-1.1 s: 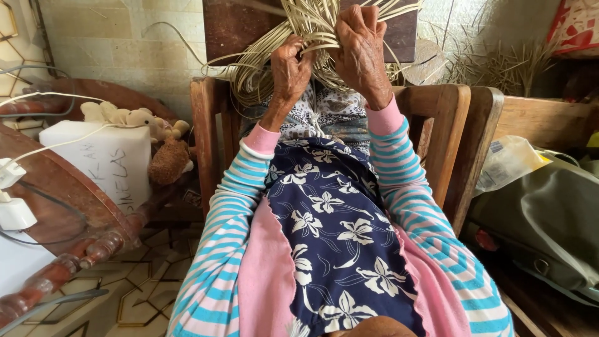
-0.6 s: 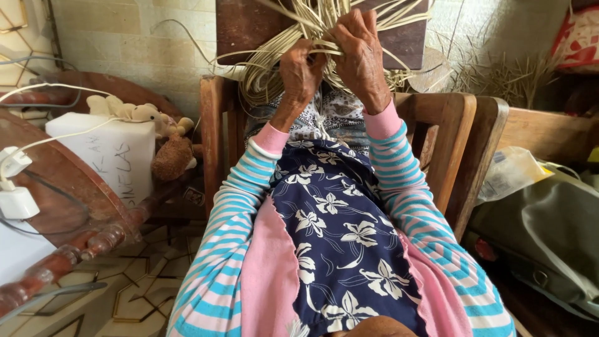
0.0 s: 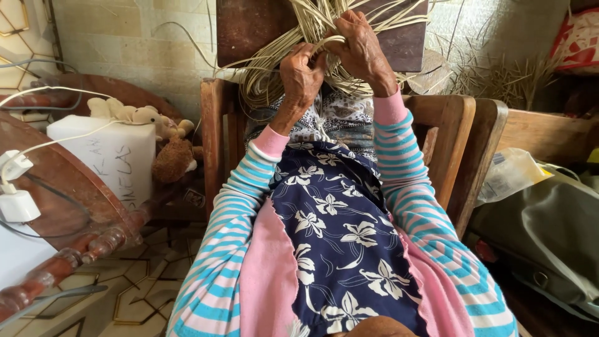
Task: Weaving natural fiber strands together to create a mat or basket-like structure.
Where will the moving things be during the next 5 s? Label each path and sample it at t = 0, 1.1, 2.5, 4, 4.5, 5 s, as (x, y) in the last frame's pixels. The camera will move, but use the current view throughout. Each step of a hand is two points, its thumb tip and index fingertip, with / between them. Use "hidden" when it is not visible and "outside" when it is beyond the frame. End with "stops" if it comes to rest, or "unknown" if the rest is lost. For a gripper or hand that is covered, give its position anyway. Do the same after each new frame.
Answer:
bundle of pale woven fiber strands: (325, 45) (326, 50) (337, 52) (332, 46) stops
left hand: (328, 48)/(320, 52) (312, 53)/(316, 50) (321, 54)/(319, 62) (331, 51)/(320, 40) (333, 51)/(326, 46) (329, 52)/(326, 51)
right hand: (328, 39)/(330, 39) (322, 60)/(329, 54) (334, 65)/(344, 79) (334, 47)/(340, 50) (332, 51)/(346, 49) (335, 50)/(333, 43)

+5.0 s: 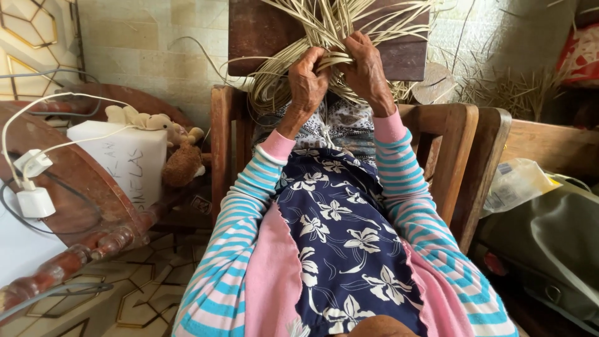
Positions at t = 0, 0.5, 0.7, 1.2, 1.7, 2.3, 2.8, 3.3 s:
left hand: (332, 60)/(329, 58) (327, 72)/(326, 60) (324, 73)/(322, 71) (327, 68)/(327, 62) (325, 64)/(321, 64) (331, 63)/(325, 65) (341, 64)/(330, 64) (338, 61)/(327, 56)
right hand: (339, 58)/(336, 52) (330, 67)/(329, 59) (327, 76)/(329, 65) (330, 81)/(333, 73) (337, 77)/(345, 85) (338, 75)/(346, 83) (333, 64)/(335, 62) (334, 61)/(344, 64)

